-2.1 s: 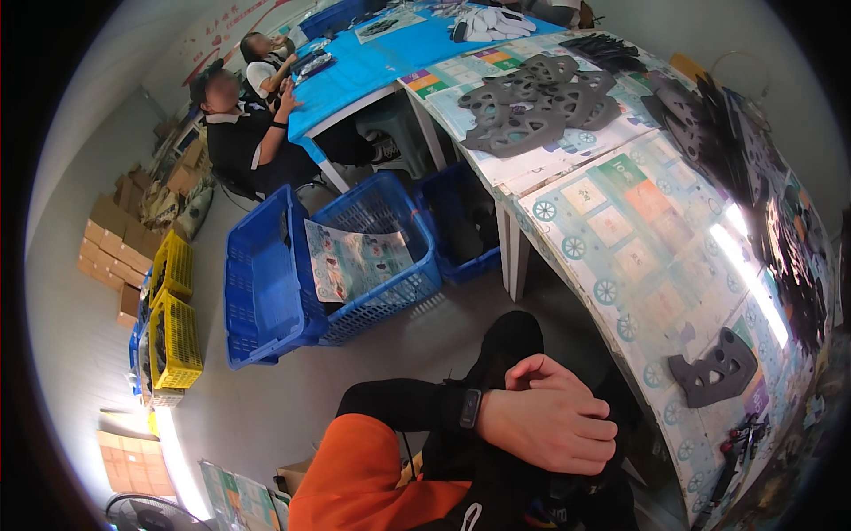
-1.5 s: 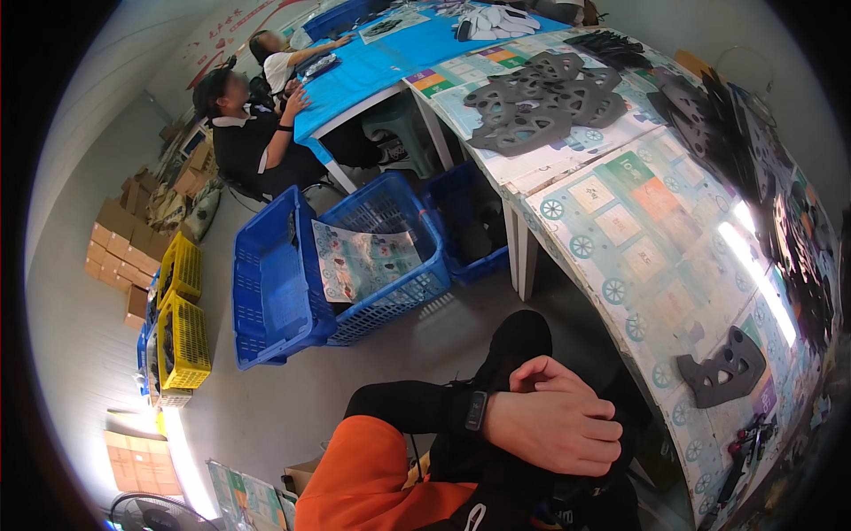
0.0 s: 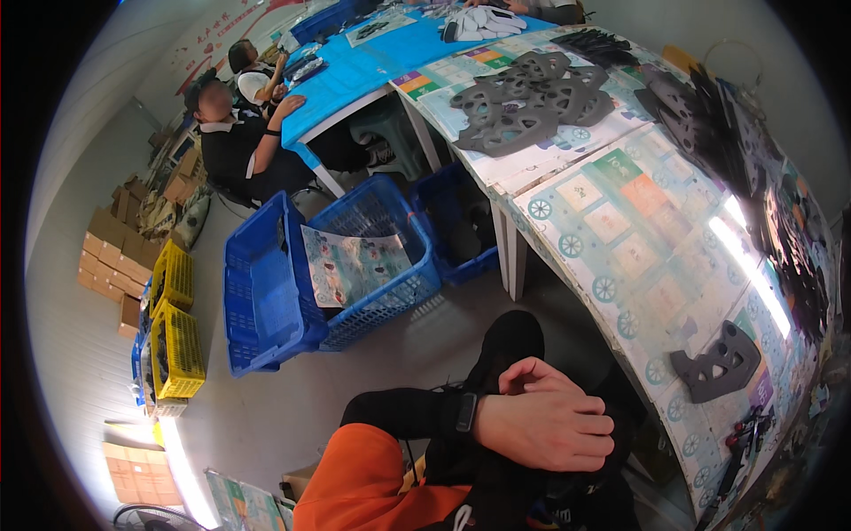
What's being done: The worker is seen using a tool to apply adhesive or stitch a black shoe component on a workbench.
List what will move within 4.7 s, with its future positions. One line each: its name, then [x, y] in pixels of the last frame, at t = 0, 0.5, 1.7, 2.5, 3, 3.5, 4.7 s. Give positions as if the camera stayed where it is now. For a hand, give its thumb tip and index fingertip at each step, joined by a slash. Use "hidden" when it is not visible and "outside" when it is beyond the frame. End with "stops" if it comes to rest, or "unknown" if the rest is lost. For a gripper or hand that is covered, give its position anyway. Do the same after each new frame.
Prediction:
left hand: [561, 446]/[566, 443] [547, 359]/[552, 356] [554, 462]/[553, 462] [526, 353]/[545, 307] [515, 326]/[543, 295] [433, 287]/[496, 370] [529, 303]/[534, 320]
right hand: [524, 381]/[501, 376] [580, 355]/[586, 370] [503, 397]/[508, 403] [535, 500]/[520, 436] [611, 451]/[571, 333] [727, 332]/[632, 420] outside

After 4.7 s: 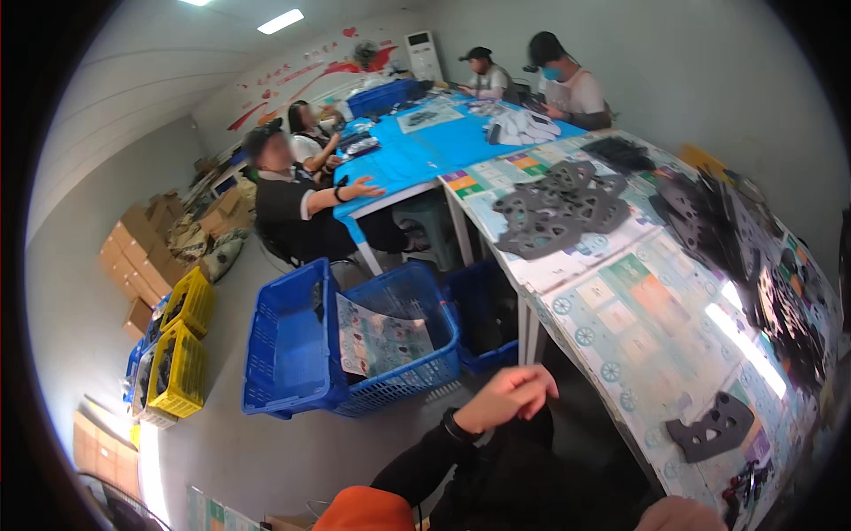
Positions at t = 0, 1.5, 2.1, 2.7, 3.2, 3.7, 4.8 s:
printed sheet with gray shoe components: [562, 207] [562, 207] [563, 201] [558, 204] [489, 198] [426, 186] [443, 163]
left hand: [544, 378]/[547, 393] [511, 290]/[485, 268] [517, 268]/[515, 269] [500, 258]/[504, 237] [431, 262]/[434, 245] [396, 232]/[398, 219] [527, 413]/[527, 403]

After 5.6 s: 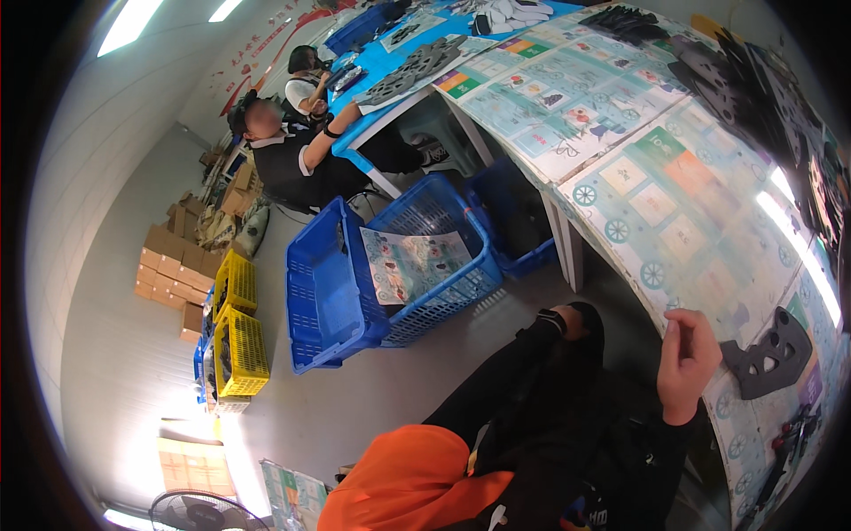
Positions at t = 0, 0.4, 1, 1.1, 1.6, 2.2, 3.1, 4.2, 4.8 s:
left hand: [589, 333]/[574, 328] [585, 334]/[571, 326] [582, 340]/[574, 329] [579, 341]/[573, 329] [579, 335]/[574, 321] [575, 297]/[579, 329] [602, 289]/[616, 293] [625, 311]/[642, 304] [555, 302]/[570, 281]
right hand: [676, 322]/[673, 318] [674, 322]/[669, 318] [685, 331]/[693, 310] [713, 349]/[741, 310] [599, 438]/[644, 284] [526, 414]/[522, 342] [589, 428]/[708, 323] unknown

